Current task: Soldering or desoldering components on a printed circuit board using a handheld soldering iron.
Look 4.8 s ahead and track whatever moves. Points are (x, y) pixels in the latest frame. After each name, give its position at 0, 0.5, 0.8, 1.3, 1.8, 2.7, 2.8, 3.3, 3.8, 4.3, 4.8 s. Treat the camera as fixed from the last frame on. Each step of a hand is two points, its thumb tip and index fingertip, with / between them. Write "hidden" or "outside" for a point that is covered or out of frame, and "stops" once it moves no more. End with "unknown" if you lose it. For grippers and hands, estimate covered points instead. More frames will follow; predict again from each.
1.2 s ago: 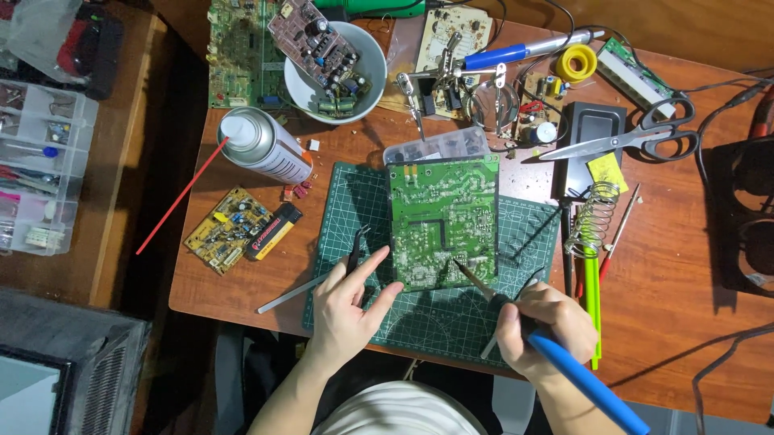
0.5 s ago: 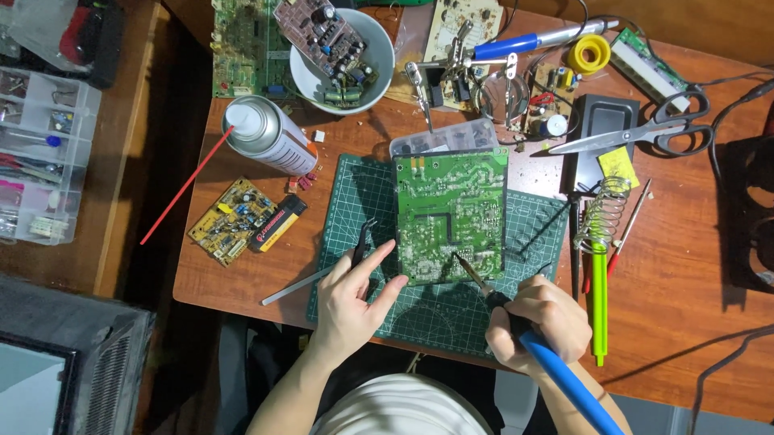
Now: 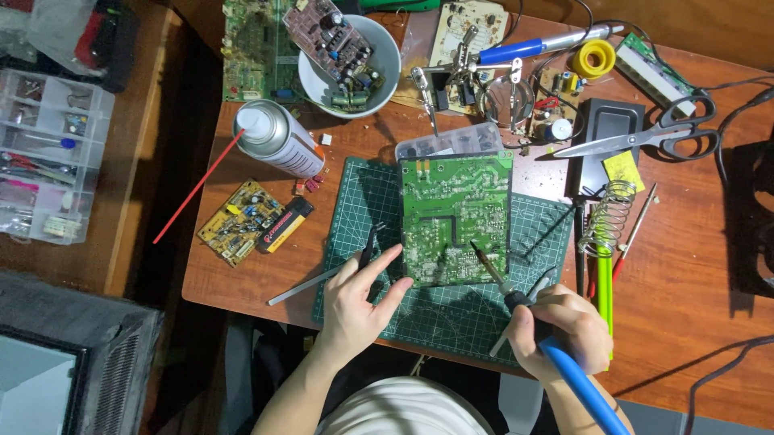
blue-handled soldering iron with black collar: (550, 344) (543, 347) (556, 326) (564, 305) (559, 323) (552, 324) (551, 324) (557, 326) (553, 324) (568, 334) (573, 344)
left hand: (407, 281)/(399, 248) (406, 283)/(397, 250) (406, 283)/(398, 249) (407, 284)/(401, 251) (407, 284)/(401, 251) (408, 282)/(400, 250) (408, 283)/(400, 249) (408, 283)/(402, 249) (408, 284)/(402, 250) (408, 284)/(402, 250) (404, 285)/(367, 234)
right hand: (522, 305)/(534, 314) (507, 307)/(518, 314) (523, 318)/(542, 297) (534, 295)/(548, 283) (525, 305)/(544, 295) (516, 305)/(533, 295) (515, 305)/(532, 295) (521, 308)/(538, 298) (516, 305)/(531, 294) (531, 309)/(548, 304) (544, 322)/(558, 314)

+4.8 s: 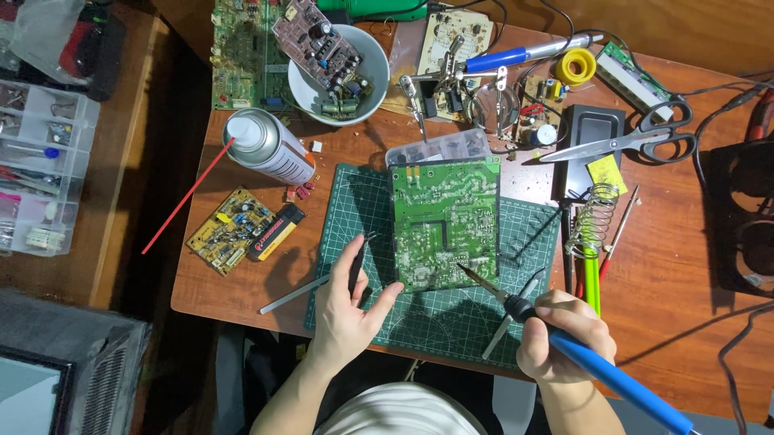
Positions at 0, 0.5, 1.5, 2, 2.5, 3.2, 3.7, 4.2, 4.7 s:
blue-handled soldering iron with black collar: (564, 343) (557, 338) (562, 340) (550, 343) (534, 350) stops
black tweezers: (357, 261) (361, 288) (369, 274) (369, 273) (373, 276) stops
left hand: (397, 289)/(359, 239) (391, 298)/(382, 264) (380, 281)/(381, 253) (376, 282)/(372, 258) (382, 284)/(382, 262) (388, 287)/(383, 262) stops
right hand: (535, 322)/(548, 314) (518, 313)/(528, 304) (533, 325)/(547, 304) (515, 314)/(543, 303) (497, 319)/(506, 324) (492, 314)/(499, 323) (499, 321)/(510, 325) (490, 314)/(497, 321) (495, 315)/(502, 322)

